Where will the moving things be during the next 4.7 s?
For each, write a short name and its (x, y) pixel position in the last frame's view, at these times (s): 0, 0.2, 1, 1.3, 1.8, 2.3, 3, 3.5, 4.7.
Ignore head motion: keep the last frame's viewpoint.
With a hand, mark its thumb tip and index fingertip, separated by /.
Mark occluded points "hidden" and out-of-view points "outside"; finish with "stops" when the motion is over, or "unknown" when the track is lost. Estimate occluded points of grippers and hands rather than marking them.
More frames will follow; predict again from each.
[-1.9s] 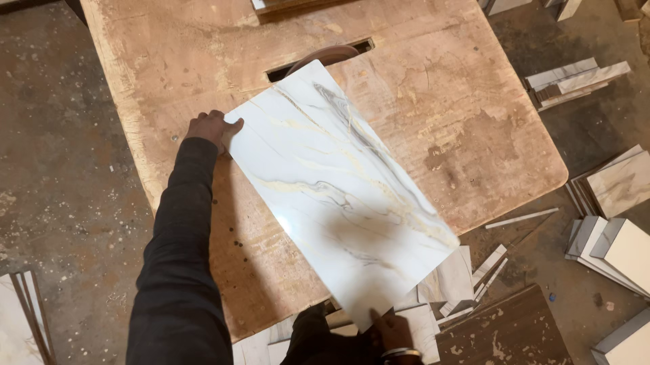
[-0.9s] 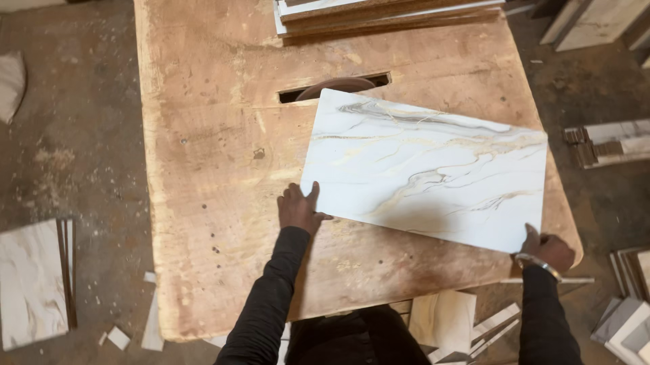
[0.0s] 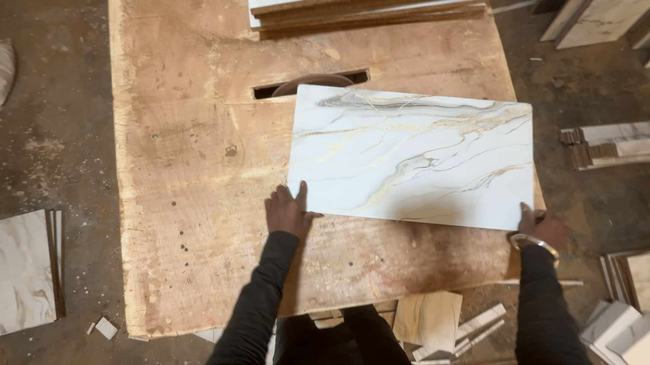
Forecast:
white marble-patterned panel: (411, 157) (402, 166) (350, 209) (336, 210) (338, 211) (356, 230) (243, 214) (163, 252) (34, 263)
left hand: (316, 215)/(300, 182) (294, 212)/(287, 179) (218, 174)/(237, 138) (199, 133)/(231, 117) (208, 153)/(225, 120) (209, 303)/(192, 276) (64, 361)/outside outside outside
right hand: (517, 196)/(534, 212) (500, 230)/(514, 245) (350, 331)/(353, 345) (304, 333)/(312, 333) (326, 327)/(330, 325) (429, 285)/(439, 285) (270, 217)/(288, 204) (102, 210)/(135, 197) outside

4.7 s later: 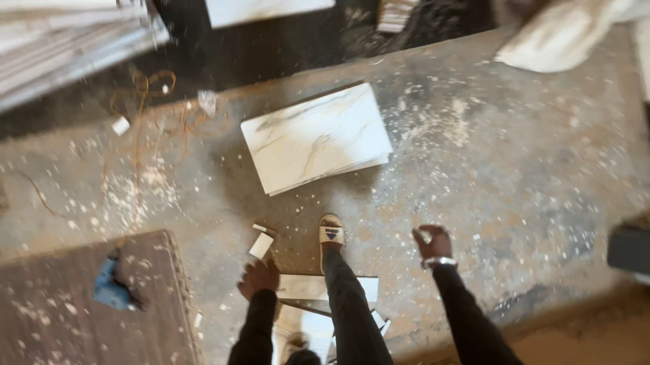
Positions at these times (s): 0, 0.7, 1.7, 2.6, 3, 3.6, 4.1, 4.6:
left hand: (273, 251)/(259, 258) outside outside outside outside outside outside outside
right hand: (406, 222)/(414, 218) outside outside outside outside outside outside outside

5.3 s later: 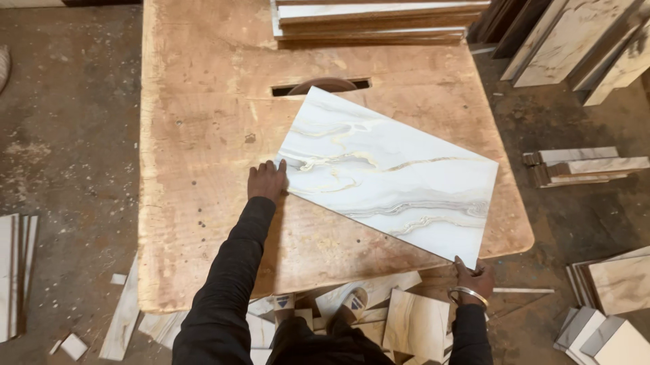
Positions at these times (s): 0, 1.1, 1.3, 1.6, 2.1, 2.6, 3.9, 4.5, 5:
white marble-patterned panel: (386, 174) (314, 202) (314, 203) (334, 200) (390, 165) (417, 127) (373, 183) (326, 202) (306, 203)
left hand: (286, 188)/(284, 154) (233, 128)/(245, 112) (231, 134)/(244, 113) (239, 156)/(249, 129) (289, 197)/(276, 160) (339, 196)/(313, 168) (266, 183)/(267, 144) (238, 132)/(247, 116) (228, 110)/(243, 93)
right hand: (454, 251)/(473, 254) (318, 320)/(319, 326) (321, 319)/(320, 331) (376, 307)/(375, 320) (471, 233)/(477, 248) (496, 153)/(513, 163) (432, 286)/(438, 296) (336, 310)/(343, 331) unknown

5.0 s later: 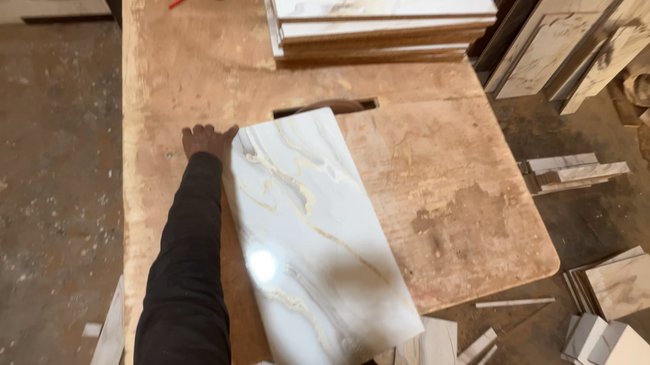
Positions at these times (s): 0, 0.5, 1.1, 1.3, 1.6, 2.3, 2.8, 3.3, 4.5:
white marble-patterned panel: (320, 243) (324, 244) (390, 221) (408, 195) (416, 169) (422, 161) (406, 192) (377, 221) (318, 243)
left hand: (222, 140)/(238, 120) (226, 149)/(243, 132) (274, 217)/(281, 185) (299, 229)/(295, 197) (333, 232)/(320, 201) (343, 227)/(329, 201) (304, 230)/(299, 196) (256, 217)/(268, 184) (230, 142)/(239, 137)

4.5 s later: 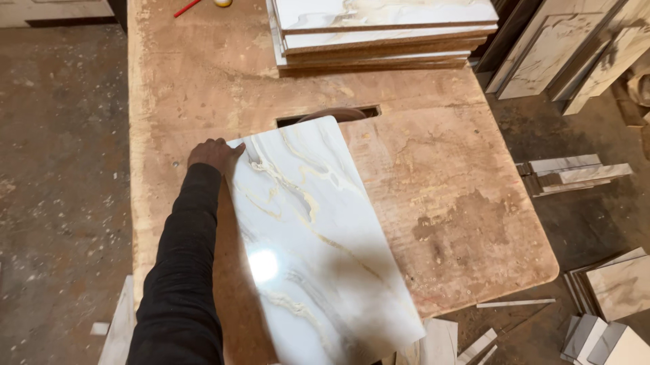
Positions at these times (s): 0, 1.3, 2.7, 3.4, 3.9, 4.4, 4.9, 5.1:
white marble-patterned panel: (323, 248) (330, 253) (279, 237) (229, 201) (272, 237) (352, 232) stops
left hand: (237, 150)/(245, 145) outside outside/(226, 356) (149, 306)/(123, 266) (267, 359)/(213, 353) (422, 348)/(384, 331) (442, 332)/(403, 317) (431, 347)/(393, 330)
right hand: (363, 344)/(371, 362) (384, 188)/(388, 161) (360, 183)/(363, 159) (331, 198)/(346, 170) (359, 183)/(361, 157) (385, 138)/(373, 120) (384, 129)/(371, 115) (388, 136)/(375, 119)

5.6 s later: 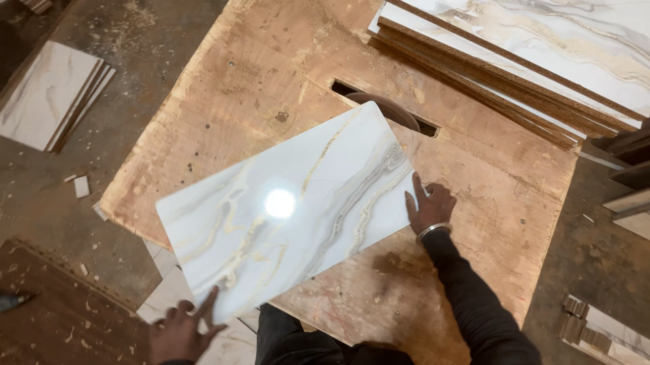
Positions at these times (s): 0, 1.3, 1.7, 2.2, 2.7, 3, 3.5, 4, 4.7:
white marble-patterned panel: (292, 208) (253, 128) (260, 168) (314, 219) (334, 226) (318, 238) (254, 282) (178, 252) (27, 210)
left hand: (226, 327)/(215, 289) (147, 161)/(150, 119) (160, 246)/(155, 204) outside/(253, 321) outside/(290, 341) (281, 361)/(248, 352) outside (70, 361)/(97, 361) outside
right hand: (404, 193)/(414, 170) (342, 198)/(362, 181) (368, 200)/(381, 178) (419, 178)/(417, 155) (425, 160)/(419, 141) (416, 187)/(415, 169) (363, 252)/(380, 226) (274, 198)/(294, 192) (104, 124)/(144, 125)

